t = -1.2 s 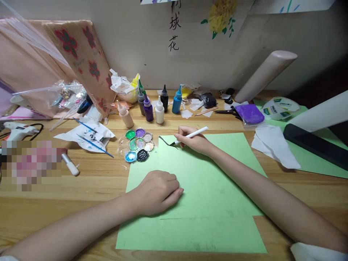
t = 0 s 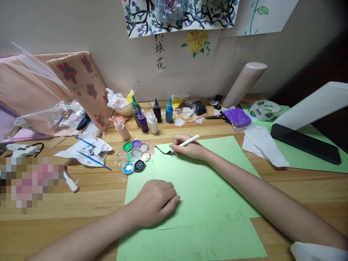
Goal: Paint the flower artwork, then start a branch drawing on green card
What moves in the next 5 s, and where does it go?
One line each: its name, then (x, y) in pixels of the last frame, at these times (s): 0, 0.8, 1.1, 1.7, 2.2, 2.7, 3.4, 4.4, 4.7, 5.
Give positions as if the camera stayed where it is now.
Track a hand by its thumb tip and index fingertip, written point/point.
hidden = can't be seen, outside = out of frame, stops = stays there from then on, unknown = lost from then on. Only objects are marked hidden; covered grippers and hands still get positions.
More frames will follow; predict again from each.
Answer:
right hand: (169, 147)/(177, 150) (171, 145)/(179, 148) (171, 146)/(179, 148) (171, 145)/(179, 148) (172, 145)/(181, 147) (174, 145)/(181, 147) (173, 146)/(181, 148) (172, 151)/(178, 150) (174, 152)/(180, 150) (176, 152)/(182, 150)

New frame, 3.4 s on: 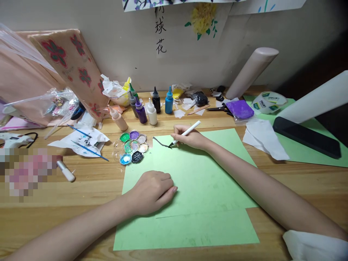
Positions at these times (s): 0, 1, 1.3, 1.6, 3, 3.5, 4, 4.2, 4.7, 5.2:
right hand: (172, 137)/(180, 139) (171, 143)/(177, 141) (173, 143)/(179, 142) (175, 144)/(181, 142) (173, 143)/(179, 141) (172, 144)/(176, 142) (176, 143)/(183, 141) (174, 141)/(180, 139) stops

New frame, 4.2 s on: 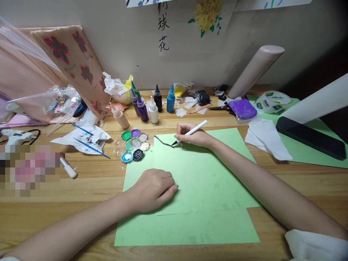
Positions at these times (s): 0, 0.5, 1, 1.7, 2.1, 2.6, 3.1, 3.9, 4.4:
white brush pen: (191, 132) (190, 134) (191, 133) (191, 133) (191, 133) (192, 132) (191, 133) (186, 136) (183, 139)
right hand: (175, 140)/(182, 138) (174, 140)/(183, 141) (175, 138)/(184, 139) (176, 138)/(185, 140) (177, 140)/(186, 141) (177, 140)/(186, 141) (177, 140)/(186, 141) (169, 139)/(176, 140) (166, 143)/(173, 144)

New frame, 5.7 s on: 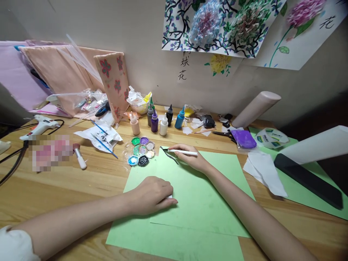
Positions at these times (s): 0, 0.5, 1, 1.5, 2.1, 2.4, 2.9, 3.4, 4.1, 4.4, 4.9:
white brush pen: (182, 152) (183, 152) (187, 152) (179, 152) (181, 153) (183, 153) (185, 153) (187, 153) (191, 152) stops
right hand: (175, 152)/(169, 151) (177, 153)/(171, 152) (178, 153)/(175, 154) (175, 152)/(167, 150) (175, 153)/(169, 151) (176, 154)/(170, 152) (178, 155)/(173, 154) (179, 154)/(176, 156) (183, 153)/(181, 157) (184, 153)/(182, 157) (186, 152)/(185, 157)

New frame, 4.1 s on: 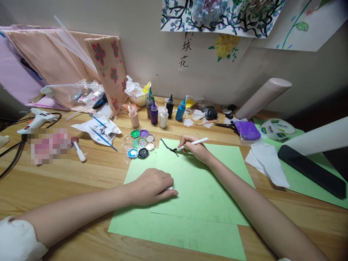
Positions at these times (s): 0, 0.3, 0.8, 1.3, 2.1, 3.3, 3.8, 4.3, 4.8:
white brush pen: (191, 144) (192, 144) (194, 143) (195, 143) (191, 140) (190, 147) (190, 151) (189, 167) (222, 135)
white pen cap: (170, 188) (171, 188) (170, 188) (170, 188) (170, 188) (165, 165) (165, 164) (172, 170) (224, 143)
right hand: (184, 145)/(182, 149) (185, 145)/(183, 149) (186, 144)/(186, 149) (188, 145)/(188, 150) (184, 140)/(181, 142) (187, 144)/(185, 146) (180, 150)/(180, 154) (182, 171)/(170, 175) (229, 132)/(224, 120)

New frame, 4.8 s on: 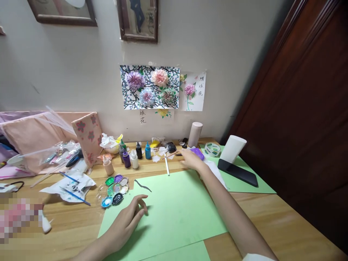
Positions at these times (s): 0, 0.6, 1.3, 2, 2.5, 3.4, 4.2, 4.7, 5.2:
yellow clay in clear plastic wrapper: (155, 143) (155, 143) (154, 143) (181, 184) (182, 183) (181, 180) (181, 182) (186, 185) (182, 188)
left hand: (143, 209)/(147, 199) (143, 210)/(147, 206) (132, 198)/(135, 204) (180, 187)/(181, 175) (189, 197)/(184, 180) (184, 191)/(181, 191) (181, 195)/(179, 199) (190, 200)/(185, 180) (189, 197)/(186, 183)
right hand: (182, 162)/(178, 153) (178, 153)/(177, 149) (153, 146)/(154, 143) (182, 183)/(183, 185) (185, 187)/(188, 190) (185, 188)/(185, 191) (186, 194)/(189, 197) (190, 191)/(195, 193) (188, 190)/(192, 191)

